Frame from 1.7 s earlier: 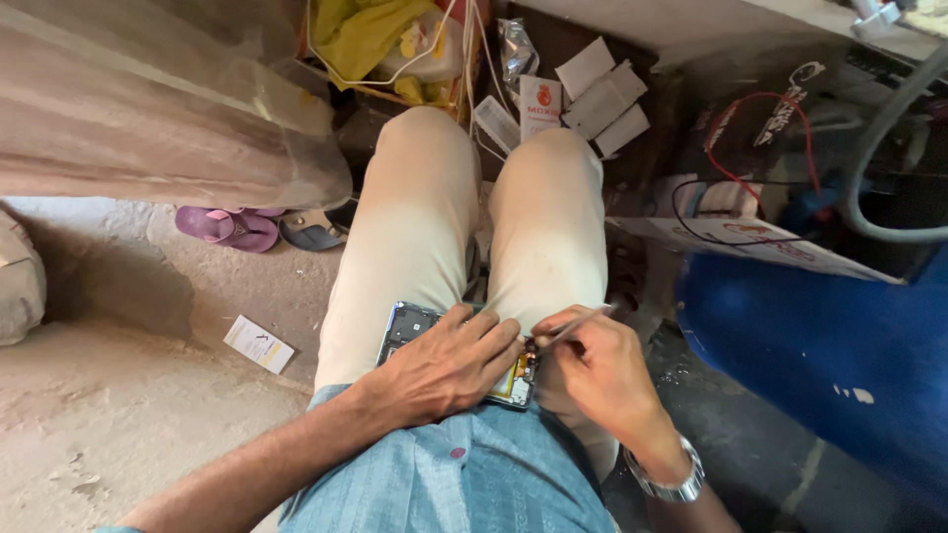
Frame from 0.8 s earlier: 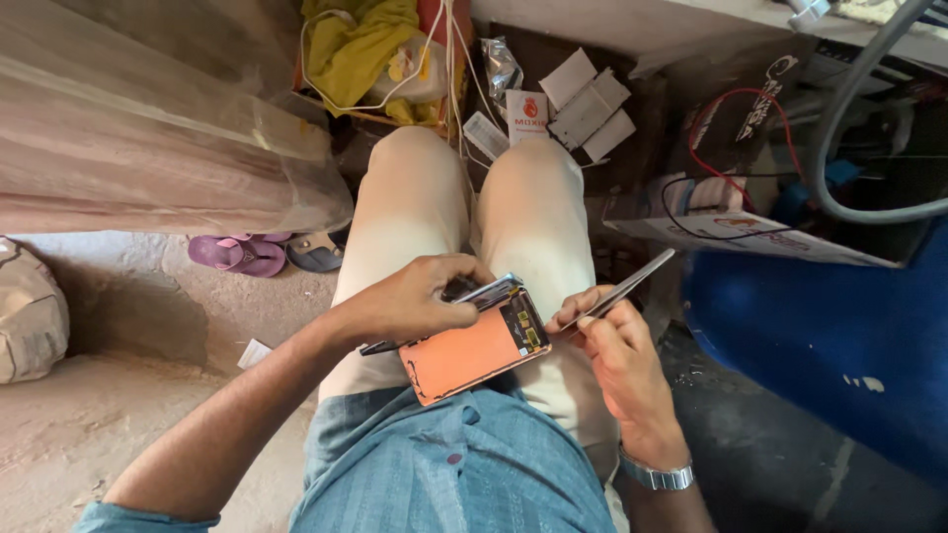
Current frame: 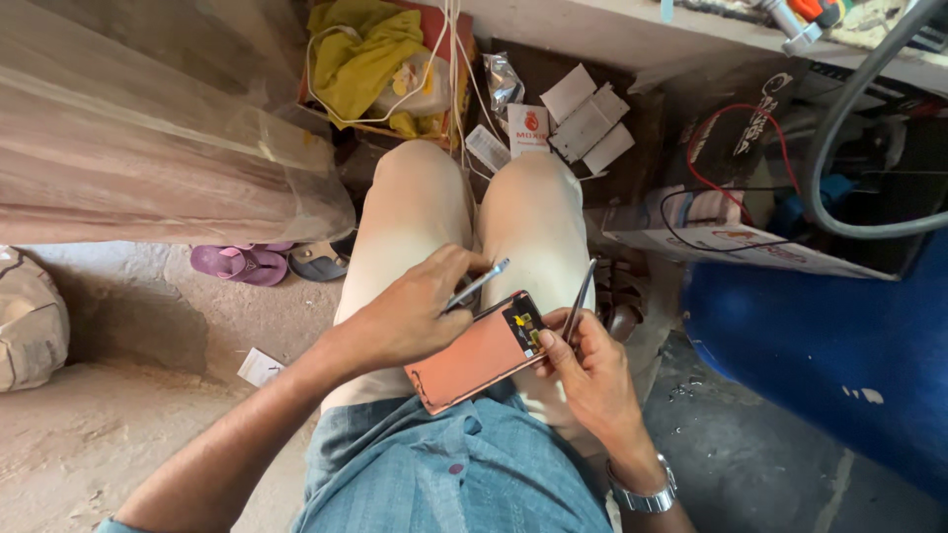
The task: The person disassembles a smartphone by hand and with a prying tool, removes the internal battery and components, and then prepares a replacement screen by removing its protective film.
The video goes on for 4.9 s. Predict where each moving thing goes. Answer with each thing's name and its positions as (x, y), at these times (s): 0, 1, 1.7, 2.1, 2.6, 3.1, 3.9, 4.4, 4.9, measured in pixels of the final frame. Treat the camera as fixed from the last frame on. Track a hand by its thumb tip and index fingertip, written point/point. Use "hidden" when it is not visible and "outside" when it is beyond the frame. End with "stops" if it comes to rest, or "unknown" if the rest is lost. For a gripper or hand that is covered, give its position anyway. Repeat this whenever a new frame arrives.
opened smartphone body: (456, 296) (439, 342) (454, 365) (453, 369) (459, 377) stops
old copper-backed phone screen: (477, 352) (524, 331) stops
metal prying tweezers: (579, 301) (564, 328) (548, 326) (548, 327) (554, 325) (550, 327) stops
left hand: (465, 313)/(486, 266) (482, 372)/(489, 306) (494, 341)/(503, 327) (497, 343)/(502, 337) (501, 339)/(509, 336) (508, 346)/(513, 339) (502, 344)/(502, 342) stops
right hand: (546, 334)/(544, 326) (541, 350)/(538, 339) (523, 352)/(514, 352) (523, 355)/(512, 356) (524, 347)/(516, 341) (525, 351)/(514, 339) (521, 353)/(509, 341) stops

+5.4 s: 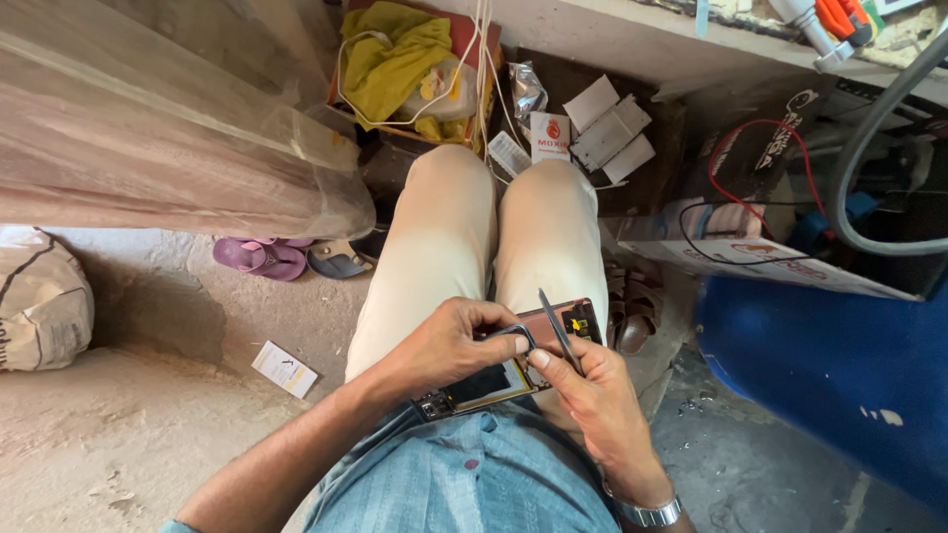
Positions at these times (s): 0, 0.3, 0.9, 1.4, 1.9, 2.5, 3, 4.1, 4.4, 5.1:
opened smartphone body: (471, 378) (471, 377) (471, 374) (471, 367) (465, 381) (469, 373) (435, 365) (447, 358) (456, 349) (459, 329)
old copper-backed phone screen: (541, 330) (541, 330) (541, 330) (541, 330) (541, 330) (541, 330) (541, 330) (650, 260) (779, 1) outside
metal prying tweezers: (558, 330) (557, 329) (558, 329) (552, 325) (541, 331) (792, 135) hidden hidden hidden hidden
left hand: (522, 345)/(527, 344) (520, 341)/(522, 341) (515, 359)/(523, 327) (512, 342)/(518, 335) (505, 343)/(507, 349) (506, 336)/(506, 343) (452, 310)/(456, 322) (477, 303)/(475, 303) (483, 307)/(476, 301) (472, 291)/(471, 288)
right hand: (538, 356)/(523, 342) (537, 357)/(520, 342) (539, 357)/(525, 348) (535, 352)/(518, 344) (529, 354)/(513, 340) (742, 201)/(734, 185) (815, 68)/(862, 39) (732, 294)/(716, 278) (780, 155)/(793, 104) (873, 0)/outside

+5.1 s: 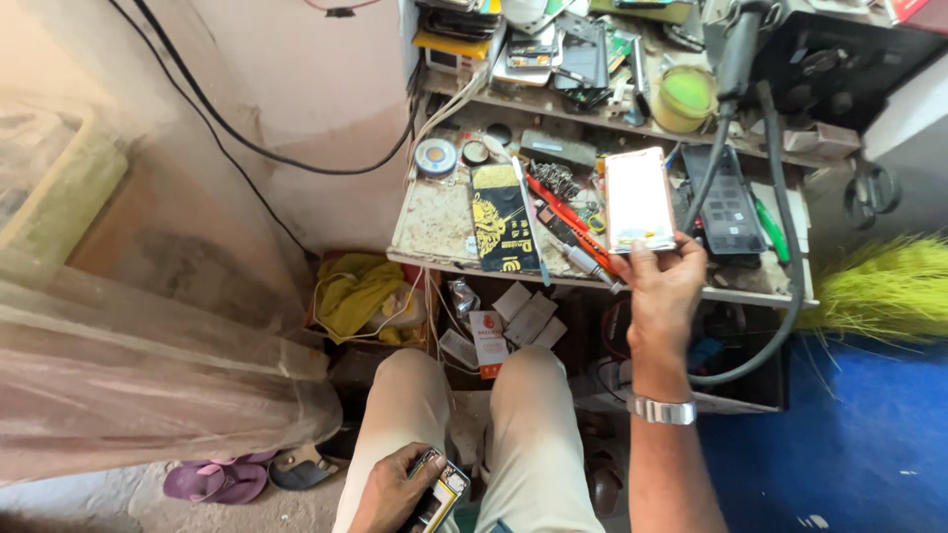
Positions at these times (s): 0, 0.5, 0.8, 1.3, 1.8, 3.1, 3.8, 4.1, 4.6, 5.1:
opened smartphone body: (431, 500) (437, 486) (475, 504) (493, 465) (497, 454) (487, 453) (476, 397) (441, 410) (403, 411) (383, 408)
left hand: (438, 461)/(437, 458) (445, 452)/(441, 446) (510, 454)/(495, 427) (471, 452)/(469, 427) (473, 441)/(461, 385) (465, 443)/(451, 390) (445, 395)/(445, 368) (420, 386)/(427, 365) (399, 392)/(393, 368) (382, 401)/(374, 378)
right hand: (637, 242)/(665, 232) (638, 323)/(649, 308) (525, 474)/(508, 473) (574, 460)/(554, 456) (576, 436)/(556, 425) (550, 426)/(541, 425) (532, 452)/(527, 438) (496, 477)/(489, 447) (594, 332)/(591, 320) (482, 261)/(535, 222)

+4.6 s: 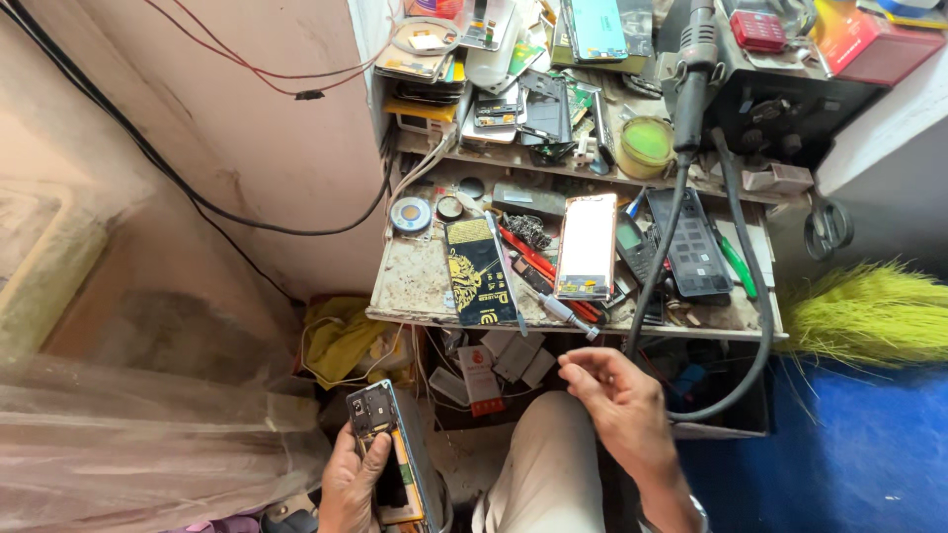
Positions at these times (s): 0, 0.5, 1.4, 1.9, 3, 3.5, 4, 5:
opened smartphone body: (388, 456) (371, 451) (380, 468) (371, 475) (353, 487) (376, 486) (375, 495) outside
black and gold packet: (478, 272) (478, 272) (477, 263) (481, 257) (845, 187) hidden hidden hidden
long thin metal blade: (505, 271) (505, 271) (545, 224) (553, 235) stops
left hand: (384, 437)/(378, 412) (369, 444)/(361, 420) (379, 453)/(373, 424) (373, 460)/(366, 437) (351, 475)/(346, 449) (374, 462)/(370, 444) (375, 472)/(371, 455) (348, 530)/(342, 503)
right hand: (569, 370)/(567, 358) (459, 303)/(509, 263) (475, 286)/(517, 267) (446, 303)/(509, 259) (834, 213)/(870, 185) (836, 169)/(855, 149) (714, 350)/(713, 311) (492, 371)/(500, 366)

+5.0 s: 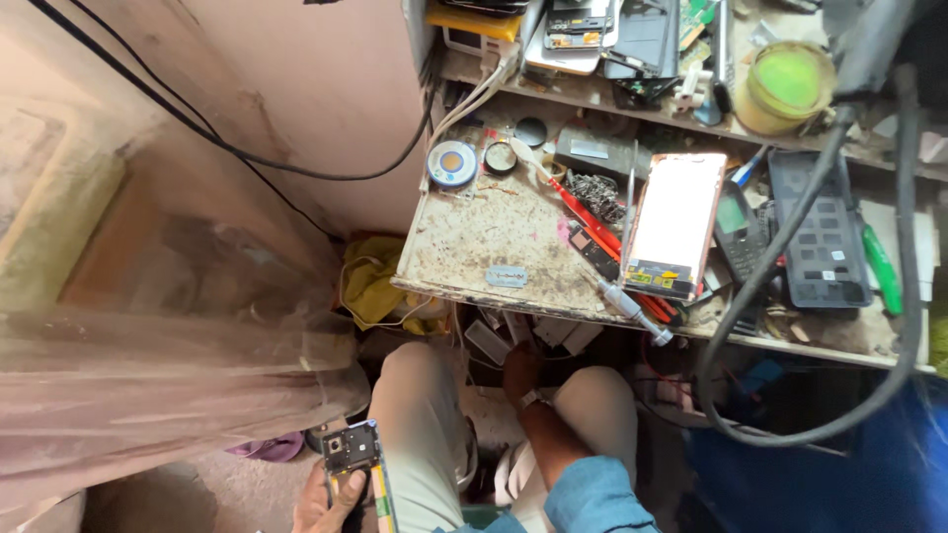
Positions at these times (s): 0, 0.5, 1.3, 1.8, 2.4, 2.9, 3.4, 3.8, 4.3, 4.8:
opened smartphone body: (360, 489) (375, 464) (476, 255) (474, 272) (483, 268) stops
white and orange Moxie pouch: (518, 330) (523, 328) (574, 455) (560, 402) (470, 392) (438, 390) (430, 369) (426, 362) (429, 352) (417, 347)
small pale label: (507, 275) (507, 275) (507, 275) (507, 275) (507, 275) (513, 306) (508, 297) (517, 302) (829, 112) outside
left hand: (360, 476)/(356, 447) (367, 443)/(368, 412) (473, 238)/(448, 197) (487, 284)/(439, 220) (468, 394)/(471, 359) (423, 378)/(433, 354) (412, 350)/(428, 334) (407, 345)/(421, 328) (415, 339)/(423, 313) (418, 352)/(421, 323)
right hand: (519, 330)/(529, 324) (530, 339)/(536, 339) (614, 483)/(596, 449) (602, 451)/(588, 403) (539, 438)/(527, 393) (517, 286)/(525, 262) (508, 280)/(515, 258) (519, 269)/(528, 268) (942, 74)/outside outside

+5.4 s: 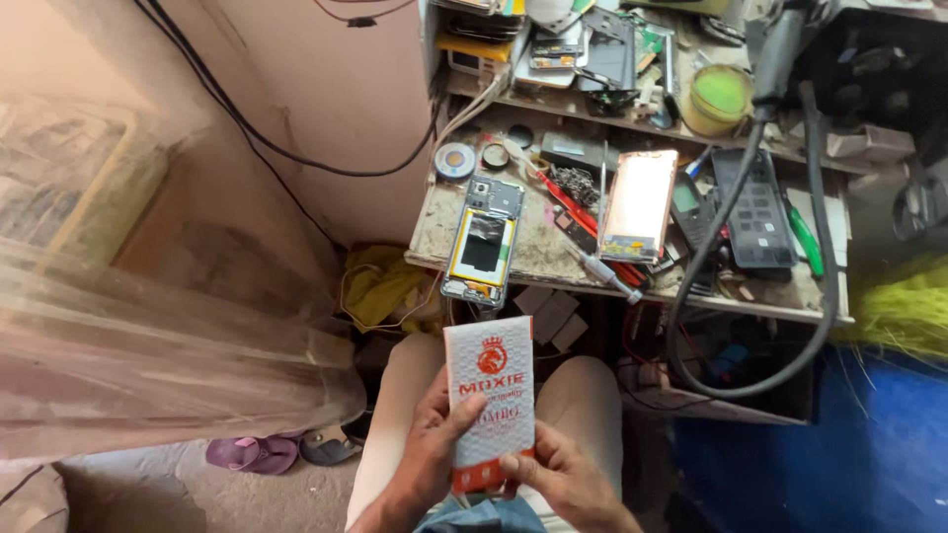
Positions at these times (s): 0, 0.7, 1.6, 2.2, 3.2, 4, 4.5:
white and orange Moxie pouch: (490, 404) (493, 449) (458, 462) (508, 354) (543, 326) stops
black replacement screen: hidden hidden (632, 372) (658, 456) (599, 379) (594, 371) (572, 377)
left hand: (477, 398)/(487, 359) (509, 499)/(527, 399) (457, 484)/(488, 451) (507, 343)/(504, 332) (542, 412)/(554, 402) (536, 425)/(539, 426) (527, 440)/(531, 443)
right hand: (505, 463)/(486, 443) (533, 435)/(523, 418) (715, 342)/(710, 329) (729, 428)/(722, 413) (626, 405)/(633, 376) (605, 394)/(596, 378) (590, 395)/(578, 380)

